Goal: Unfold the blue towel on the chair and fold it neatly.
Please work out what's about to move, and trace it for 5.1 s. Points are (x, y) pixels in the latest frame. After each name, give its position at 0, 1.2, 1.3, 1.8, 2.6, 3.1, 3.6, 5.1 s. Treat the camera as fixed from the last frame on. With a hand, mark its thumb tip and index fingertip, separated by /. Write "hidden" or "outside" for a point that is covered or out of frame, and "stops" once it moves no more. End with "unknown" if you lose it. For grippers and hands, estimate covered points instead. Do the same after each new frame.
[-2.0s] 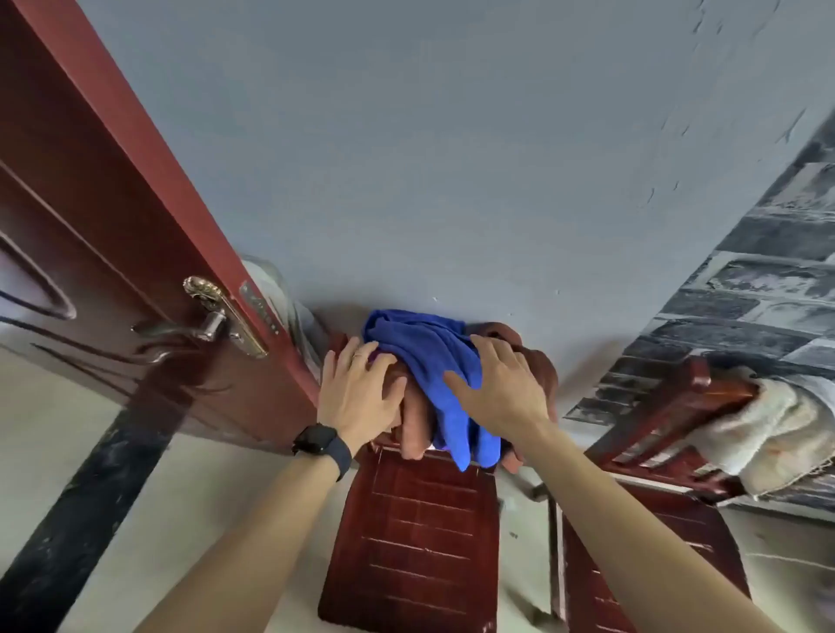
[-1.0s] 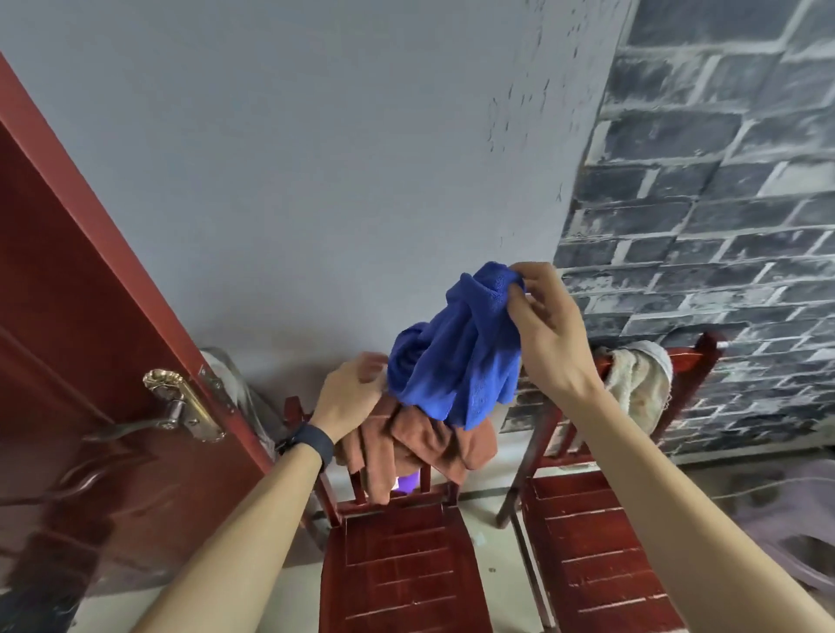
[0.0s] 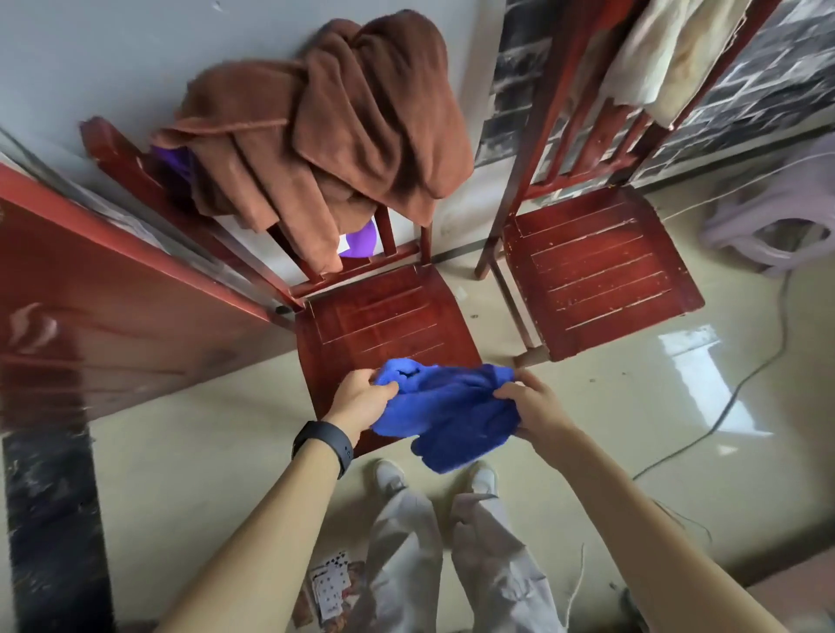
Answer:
blue towel: (446, 407) (431, 397) (429, 398) (430, 429) (407, 364) (406, 345) (408, 344) (406, 352)
left hand: (395, 386)/(395, 390) (366, 392)/(371, 381) (356, 393)/(359, 382) (351, 482)/(359, 454) (340, 323)/(340, 309) (345, 330)/(337, 310) (364, 388)/(355, 391) (344, 421)/(337, 424)
right hand: (498, 400)/(490, 384) (514, 396)/(506, 384) (530, 396)/(521, 390) (558, 443)/(531, 435) (491, 315)/(481, 300) (472, 324)/(481, 304) (478, 394)/(488, 392) (492, 398)/(497, 398)

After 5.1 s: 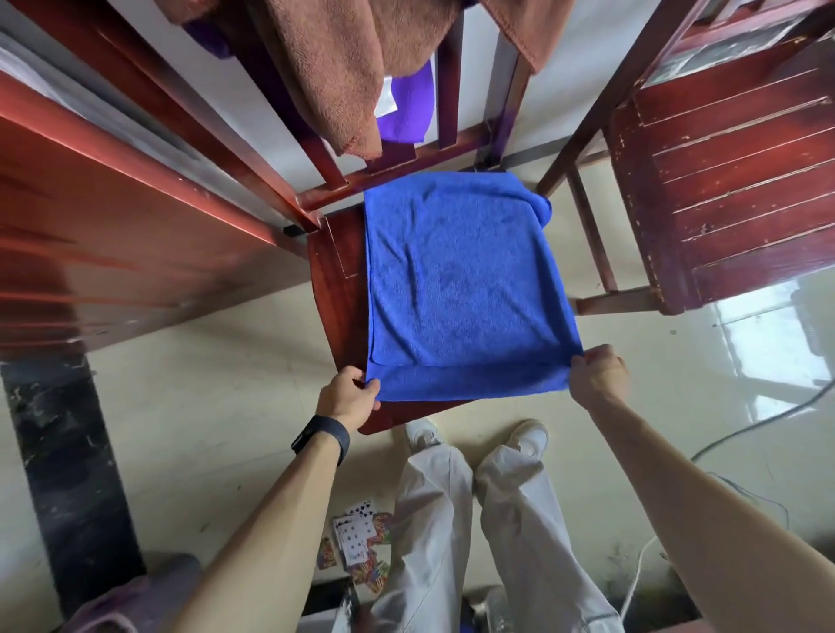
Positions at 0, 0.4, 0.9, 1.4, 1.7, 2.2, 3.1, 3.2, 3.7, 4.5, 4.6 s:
blue towel: (463, 290) (464, 286) (468, 288) (466, 289) (467, 292) (473, 302) (577, 558) (619, 578) (539, 493) (511, 448) (512, 429)
left hand: (376, 380)/(367, 383) (383, 349)/(366, 356) (369, 339)/(363, 344) (378, 384)/(377, 396) (381, 388)/(378, 400) (370, 390)/(358, 386) (285, 450)/(319, 434) (279, 441)/(314, 423) (319, 458)/(335, 397) (232, 366)/(218, 378) (227, 340)/(214, 350)
right hand: (582, 359)/(586, 358) (573, 358)/(576, 358) (583, 353)/(577, 352) (565, 382)/(564, 381) (568, 381)/(567, 380) (605, 391)/(599, 399) outside outside outside outside outside

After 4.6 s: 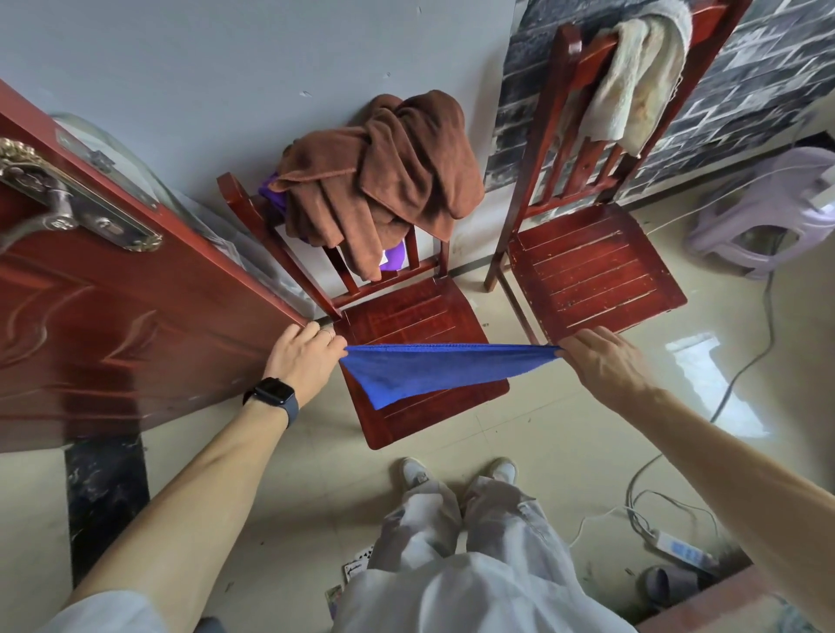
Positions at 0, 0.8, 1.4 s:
blue towel: (433, 367) (425, 325) (428, 379)
left hand: (335, 345)/(328, 351) (332, 374)/(338, 366) (367, 413)/(366, 415)
right hand: (567, 352)/(572, 347) (529, 355)/(526, 344) (509, 396)/(508, 395)

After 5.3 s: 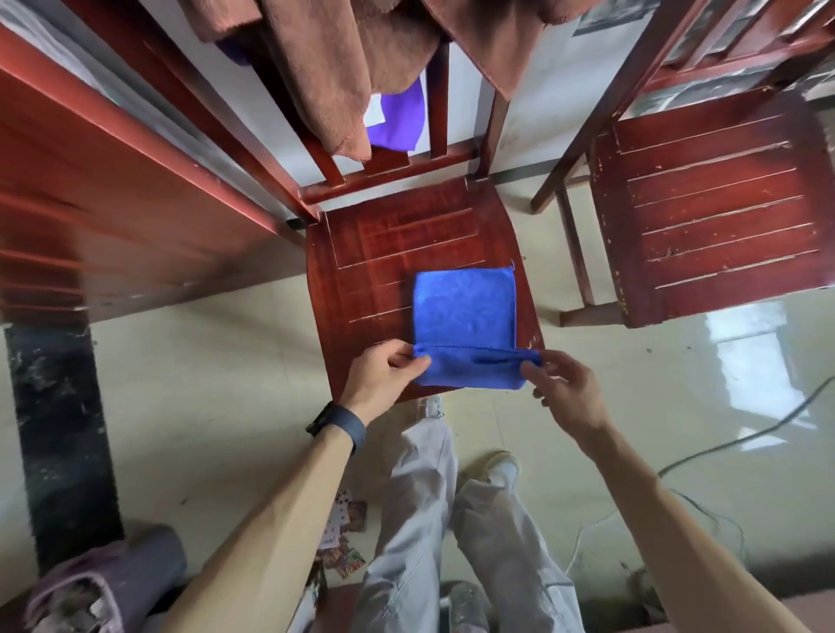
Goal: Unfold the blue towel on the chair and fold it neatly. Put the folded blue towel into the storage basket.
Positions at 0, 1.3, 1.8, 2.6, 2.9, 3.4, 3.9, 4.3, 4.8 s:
blue towel: (467, 329) (462, 310) (460, 307) (464, 314) (495, 323) outside hidden hidden hidden
left hand: (428, 361)/(420, 359) (432, 320)/(413, 320) (444, 324)/(437, 285) (426, 309)/(417, 313) (447, 313)/(451, 303) outside unknown
right hand: (523, 369)/(527, 360) (506, 259)/(513, 281) (476, 310)/(488, 278) (497, 316)/(506, 307) (534, 328)/(539, 309) outside unknown

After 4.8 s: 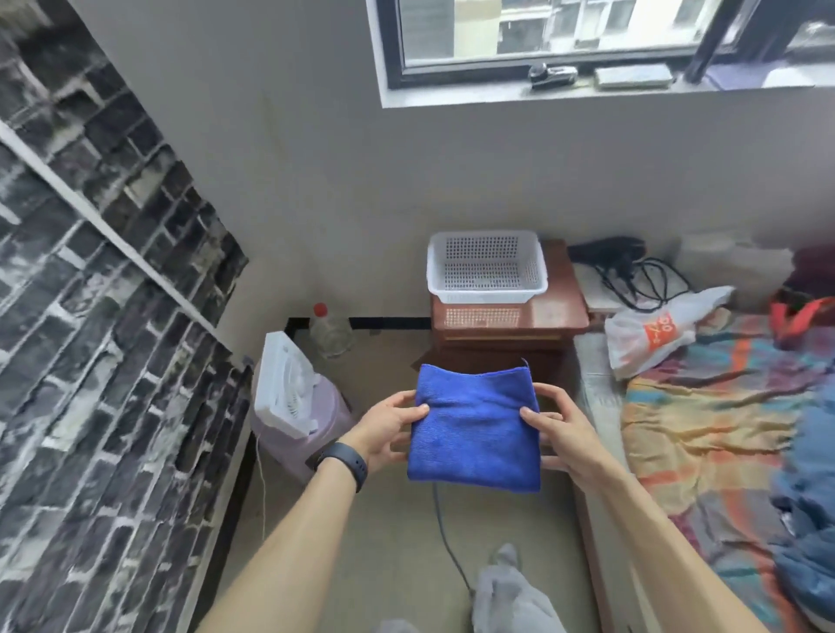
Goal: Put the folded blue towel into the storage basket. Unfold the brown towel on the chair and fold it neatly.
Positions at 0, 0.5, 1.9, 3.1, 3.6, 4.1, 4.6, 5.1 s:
blue towel: (476, 428) (487, 293) (471, 264) (469, 271) (464, 262) (464, 262) hidden hidden
left hand: (431, 408)/(432, 395) (454, 284)/(454, 280) (445, 253)/(444, 239) (451, 275)/(451, 257) (425, 261)/(417, 250) (331, 463)/(300, 475) outside unknown
right hand: (520, 411)/(521, 388) (519, 278)/(519, 266) (492, 273)/(501, 275) (492, 287)/(487, 261) (476, 244)/(464, 239) (360, 352)/(342, 355) outside outside

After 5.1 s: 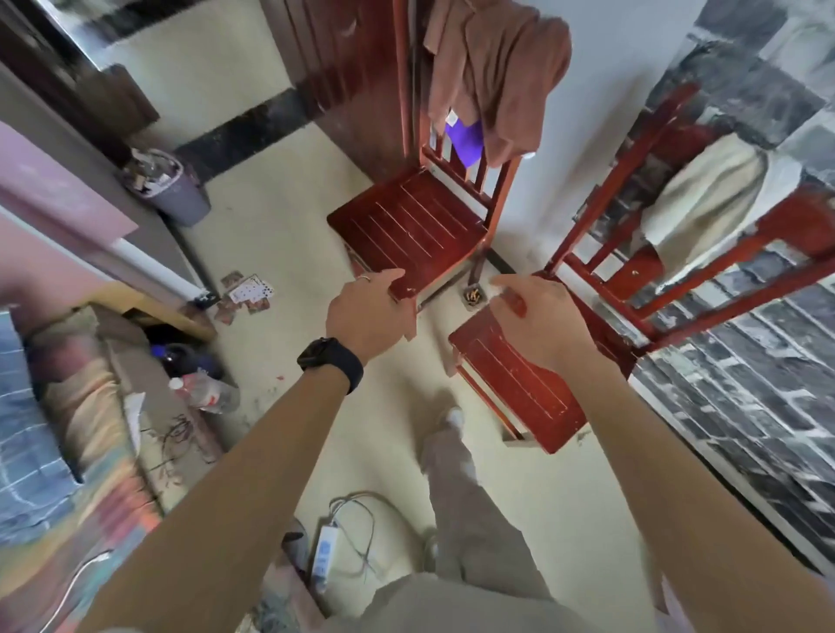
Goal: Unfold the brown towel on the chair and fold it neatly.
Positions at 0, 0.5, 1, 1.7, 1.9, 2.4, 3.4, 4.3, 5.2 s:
brown towel: (519, 76) (519, 76) (520, 96) (545, 70) (520, 130) (468, 217) (458, 293) (457, 269) (460, 273)
left hand: (407, 295)/(400, 266) (418, 103)/(421, 84) (457, 55)/(486, 4) (513, 34)/(533, 12) (520, 89)/(514, 117) (451, 198)/(451, 214) (457, 192)/(470, 215) (447, 148)/(459, 146) (432, 143)/(442, 136)
right hand: (501, 296)/(491, 281) (481, 92)/(495, 90) (532, 29)/(551, 24) outside (552, 107)/(547, 102) (389, 294)/(390, 288) (461, 296)/(453, 297) (460, 316)/(482, 330) (482, 316)/(498, 300)

